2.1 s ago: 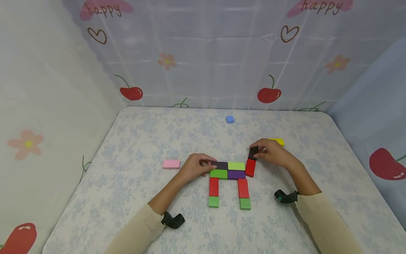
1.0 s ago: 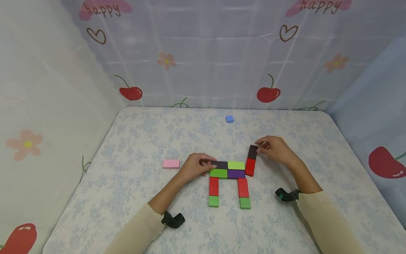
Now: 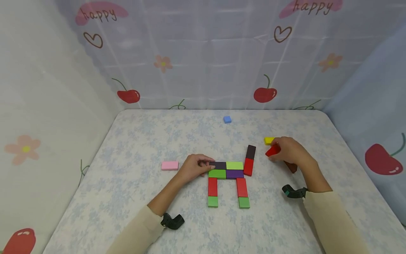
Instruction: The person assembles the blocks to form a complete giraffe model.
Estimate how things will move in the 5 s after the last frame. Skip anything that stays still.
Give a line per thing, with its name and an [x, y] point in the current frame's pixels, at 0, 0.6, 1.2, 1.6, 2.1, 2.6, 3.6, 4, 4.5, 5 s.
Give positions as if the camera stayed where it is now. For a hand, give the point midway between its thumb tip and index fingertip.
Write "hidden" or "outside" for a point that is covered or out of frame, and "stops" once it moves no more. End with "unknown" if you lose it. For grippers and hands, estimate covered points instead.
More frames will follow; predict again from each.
red rectangular block: [273, 150] [260, 137] [256, 139] [255, 139] stops
yellow rectangular block: [270, 140] [270, 140] [270, 140] [270, 140] [270, 140] [270, 140] [265, 133] [265, 133] [261, 131] [256, 130]
right hand: [272, 153] [261, 138] [259, 136] [258, 137] [257, 137] [265, 128] [270, 130] [274, 131] [268, 127] [263, 126]

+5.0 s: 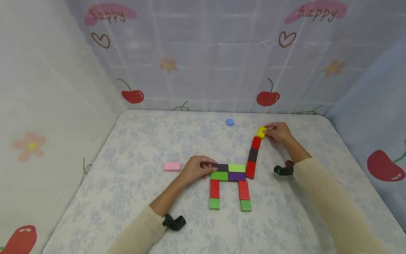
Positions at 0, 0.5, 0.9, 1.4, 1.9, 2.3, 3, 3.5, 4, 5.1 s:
small blue square block: [230, 122] [230, 122] [230, 122] [230, 122] [230, 122] [229, 122] [229, 124] [243, 121] [261, 121] [262, 125]
right hand: [266, 129] [263, 129] [263, 130] [266, 126] [242, 120] [232, 122] [231, 125] [244, 122] [263, 122] [266, 124]

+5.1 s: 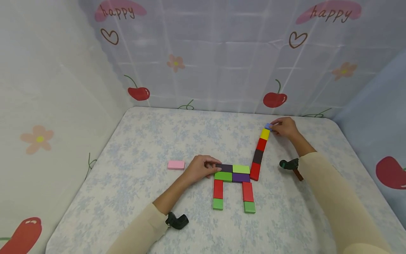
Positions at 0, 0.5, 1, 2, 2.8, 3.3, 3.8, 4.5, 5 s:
brown pentagon block: [299, 175] [299, 175] [299, 175] [299, 171] [292, 143] [285, 132] [280, 130] stops
right hand: [272, 126] [271, 127] [276, 124] [300, 169] [292, 143] [286, 133] [284, 130] stops

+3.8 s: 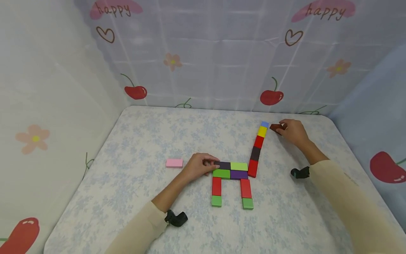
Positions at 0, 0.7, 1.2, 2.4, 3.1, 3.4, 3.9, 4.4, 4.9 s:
left hand: [221, 165] [221, 165] [222, 165] [221, 165] [221, 165] [220, 163] [214, 154] [187, 152] [177, 164]
right hand: [280, 127] [277, 126] [278, 126] [262, 161] [257, 166] stops

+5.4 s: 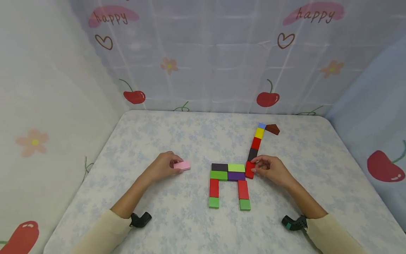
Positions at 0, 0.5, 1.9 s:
pink rectangular block: [182, 166] [197, 168] [202, 167]
left hand: [184, 167] [199, 169] [204, 170]

